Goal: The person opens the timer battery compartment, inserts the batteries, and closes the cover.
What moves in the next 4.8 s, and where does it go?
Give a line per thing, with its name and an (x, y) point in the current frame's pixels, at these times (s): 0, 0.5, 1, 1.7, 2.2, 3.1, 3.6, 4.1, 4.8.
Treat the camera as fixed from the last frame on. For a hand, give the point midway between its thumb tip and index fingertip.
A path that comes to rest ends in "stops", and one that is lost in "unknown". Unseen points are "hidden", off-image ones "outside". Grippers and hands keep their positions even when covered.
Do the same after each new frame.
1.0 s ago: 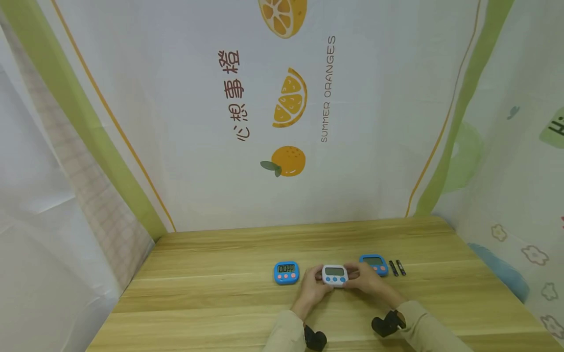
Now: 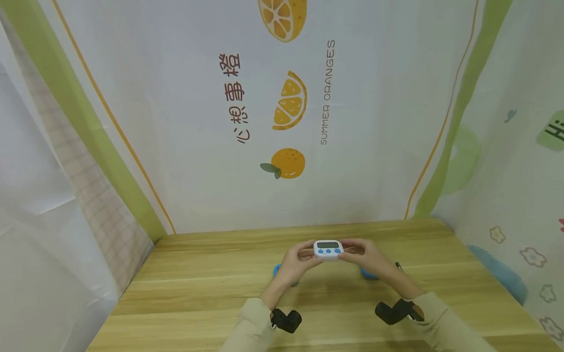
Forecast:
white digital timer: (328, 249) (317, 248) (317, 250) (316, 249) (313, 253) (313, 254) (312, 259) (315, 261) (317, 265)
white battery cover: hidden hidden hidden (316, 239) (317, 243) (323, 252) (322, 258) (325, 260) (326, 264)
left hand: (315, 250) (302, 247) (302, 253) (302, 254) (298, 251) (298, 250) (301, 254) (305, 256) (306, 260)
right hand: (335, 249) (325, 250) (326, 249) (323, 250) (320, 246) (316, 250) (314, 253) (315, 256) (317, 258)

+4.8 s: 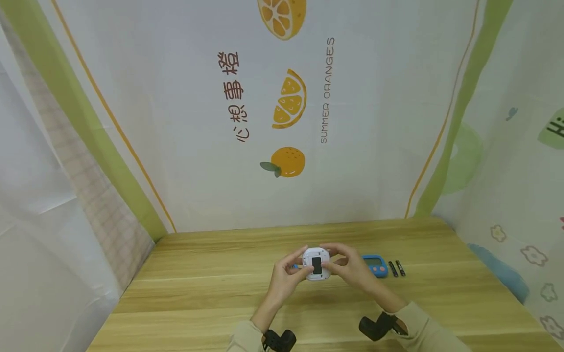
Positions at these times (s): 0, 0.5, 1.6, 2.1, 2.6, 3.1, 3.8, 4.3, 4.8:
white digital timer: (316, 264) (315, 265) (306, 265) stops
white battery cover: (326, 263) (325, 265) (329, 267) (330, 296) (328, 304) stops
left hand: (306, 259) (305, 260) (296, 260) stops
right hand: (317, 257) (316, 258) (321, 263) (321, 293) (319, 302) (318, 301) (331, 287) (371, 251) (400, 261)

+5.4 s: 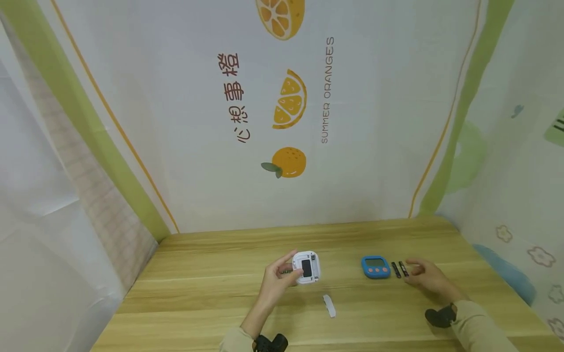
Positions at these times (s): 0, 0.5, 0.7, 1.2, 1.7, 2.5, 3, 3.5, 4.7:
black AAA battery: (404, 269) (404, 270) (403, 270) (403, 270) (406, 265) (366, 248) (333, 247) (313, 257) (312, 263)
right hand: (403, 271) (399, 271) (399, 272) (398, 272) (401, 266) (364, 248) (331, 245) (310, 257) (309, 268)

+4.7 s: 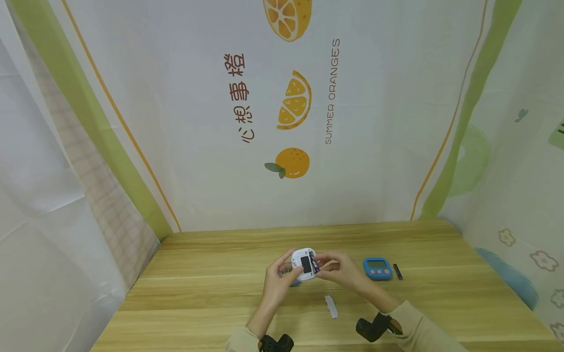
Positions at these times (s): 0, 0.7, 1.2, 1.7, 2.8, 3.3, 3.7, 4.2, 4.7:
white digital timer: (305, 264) (311, 269) (314, 272) (314, 271) (308, 270) stops
left hand: (294, 259) (299, 264) (303, 267) (303, 266) (297, 264) stops
right hand: (311, 268) (314, 267) (317, 272) (317, 270) (319, 265) (326, 293) (325, 306) (327, 308) (330, 304)

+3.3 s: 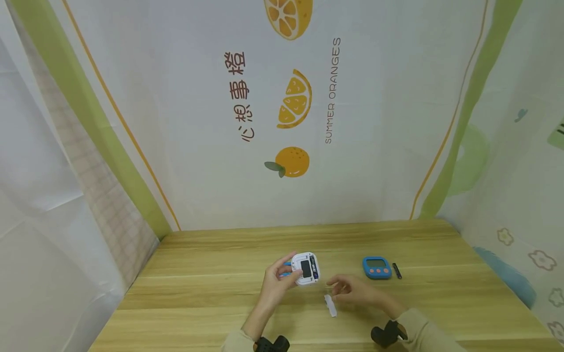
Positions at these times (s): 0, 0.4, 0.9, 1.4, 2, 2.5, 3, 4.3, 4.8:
white battery cover: (330, 305) (331, 305) (332, 305) (335, 304) (334, 288) (326, 268) (317, 268) (319, 272) (318, 273)
right hand: (326, 292) (325, 305) (327, 307) (329, 303) (327, 282) (321, 262) (312, 262) (314, 271) (313, 272)

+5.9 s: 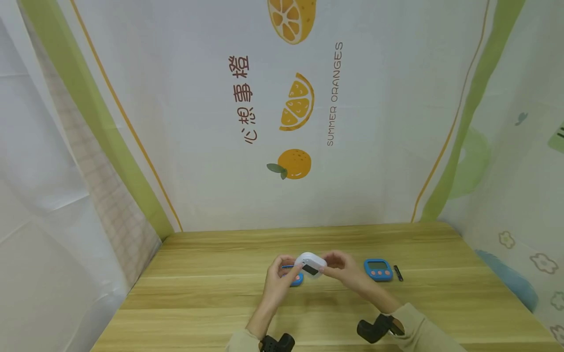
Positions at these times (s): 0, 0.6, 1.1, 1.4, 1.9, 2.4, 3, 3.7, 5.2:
white digital timer: (310, 265) (316, 261) (316, 260) (319, 257) (325, 265) (325, 269) stops
left hand: (295, 264) (301, 263) (303, 262) (305, 259) (312, 268) (313, 273) (316, 270) (337, 256) (367, 275)
right hand: (316, 266) (320, 261) (322, 259) (325, 259) (328, 267) (331, 272) (331, 274) (354, 255) (381, 267)

